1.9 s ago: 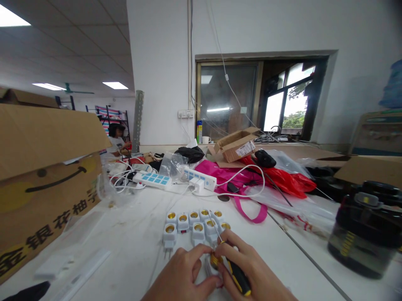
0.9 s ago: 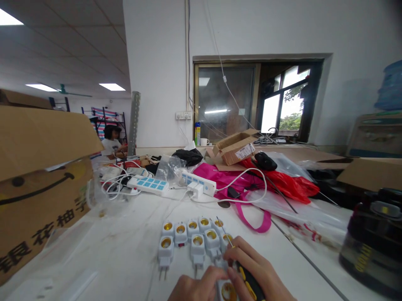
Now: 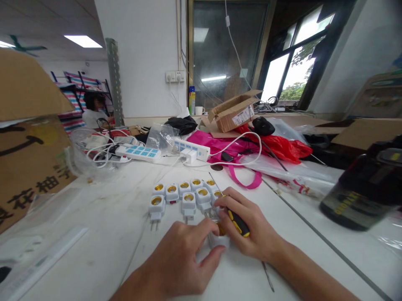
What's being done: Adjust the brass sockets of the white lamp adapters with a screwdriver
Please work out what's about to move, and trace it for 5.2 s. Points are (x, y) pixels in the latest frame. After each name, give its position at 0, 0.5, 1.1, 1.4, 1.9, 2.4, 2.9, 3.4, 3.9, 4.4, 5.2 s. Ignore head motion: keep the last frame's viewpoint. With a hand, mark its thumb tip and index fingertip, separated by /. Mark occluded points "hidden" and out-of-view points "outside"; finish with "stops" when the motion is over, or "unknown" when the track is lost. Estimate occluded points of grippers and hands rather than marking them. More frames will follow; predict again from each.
black and yellow screwdriver: (233, 217) (230, 221) (228, 214) (229, 213) (233, 211) (232, 211) (231, 208) (231, 209) (236, 203) (228, 199) (232, 206)
white lamp adapter with brass socket: (219, 233) (218, 241) (215, 238) (216, 238) (218, 242) (218, 243) (217, 241) (217, 241) (214, 240) (203, 265) (202, 275)
left hand: (217, 250)/(218, 240) (214, 249)/(219, 248) (214, 251)/(216, 242) (216, 253)/(217, 246) (220, 258)/(219, 248) (219, 257)/(219, 247) (218, 254)/(219, 248) (218, 257)/(219, 249) (221, 262)/(213, 235) (205, 298)/(199, 258) (169, 208)/(174, 205)
right hand: (222, 213)/(214, 212) (218, 216)/(211, 216) (218, 208)/(213, 208) (217, 209)/(212, 209) (220, 206)/(215, 204) (218, 205)/(214, 204) (219, 205)/(215, 205) (218, 204)/(213, 204) (223, 196)/(220, 199) (215, 193)/(213, 197) (218, 199)/(216, 202)

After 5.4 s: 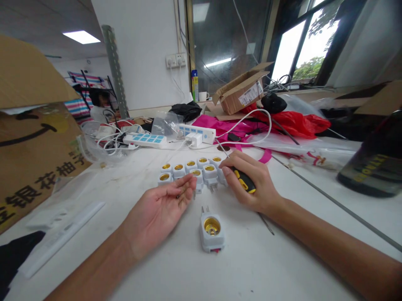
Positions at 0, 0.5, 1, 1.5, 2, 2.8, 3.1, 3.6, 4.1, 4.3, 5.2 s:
black and yellow screwdriver: (239, 176) (242, 176) (242, 177) (243, 177) (229, 207) (219, 220) (223, 214) (240, 182) (237, 183) (237, 183) (238, 168)
left hand: (181, 193)/(188, 176) (184, 187)/(194, 183) (189, 203)/(206, 193) (177, 232)/(216, 202) (189, 228)/(215, 199) (189, 227)/(218, 204) (192, 218)/(208, 204) (180, 230)/(183, 216) (185, 222)/(181, 220) (186, 220)/(182, 220) (185, 182)/(183, 186)
right hand: (224, 171)/(222, 174) (226, 168)/(224, 174) (225, 170)/(223, 177) (227, 169)/(224, 176) (211, 206)/(205, 207) (204, 218)/(201, 224) (208, 210)/(199, 213) (223, 172)/(219, 182) (218, 175)/(219, 186) (218, 174)/(219, 187) (236, 145)/(237, 164)

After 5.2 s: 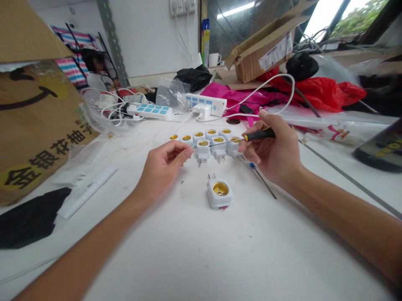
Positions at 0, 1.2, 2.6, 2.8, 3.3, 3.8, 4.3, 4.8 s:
black and yellow screwdriver: (251, 136) (252, 131) (249, 132) (248, 132) (247, 126) (243, 125) (249, 123) (250, 122)
left hand: (194, 150)/(192, 154) (211, 140)/(208, 141) (208, 141)/(209, 142) (208, 140)/(209, 142) (208, 141)/(210, 143) (204, 135)/(205, 140) (212, 139)/(212, 142) (212, 142)/(210, 139)
right hand: (254, 111)/(251, 133) (242, 118)/(255, 136) (241, 116)/(253, 136) (242, 114)/(252, 134) (247, 111)/(254, 122) (245, 116)/(249, 120) (250, 109)/(259, 111) (251, 108)/(258, 114)

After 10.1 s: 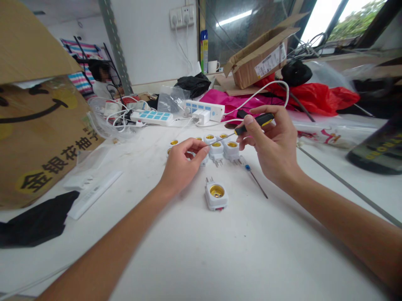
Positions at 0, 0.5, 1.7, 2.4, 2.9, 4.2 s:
black and yellow screwdriver: (244, 128) (245, 127) (246, 126) (247, 126) (247, 126) (256, 124)
left hand: (209, 148)/(208, 150) (210, 148)/(209, 150) (212, 147)/(210, 149) (211, 146)/(208, 150) (213, 147)/(209, 149) (220, 217)/(215, 178)
right hand: (242, 118)/(253, 115) (245, 117)/(253, 115) (246, 114)/(253, 113) (247, 114)/(254, 114) (246, 115)/(254, 114) (258, 107)/(261, 105)

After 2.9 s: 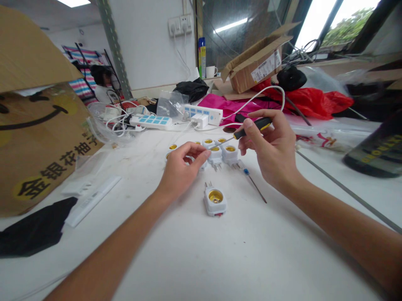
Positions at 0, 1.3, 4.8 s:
black and yellow screwdriver: (244, 131) (252, 129) hidden
left hand: (211, 152)/(207, 154) (219, 223)/(213, 182) (218, 195)/(219, 192)
right hand: (242, 121)/(250, 120) (254, 113)/(257, 110) unknown

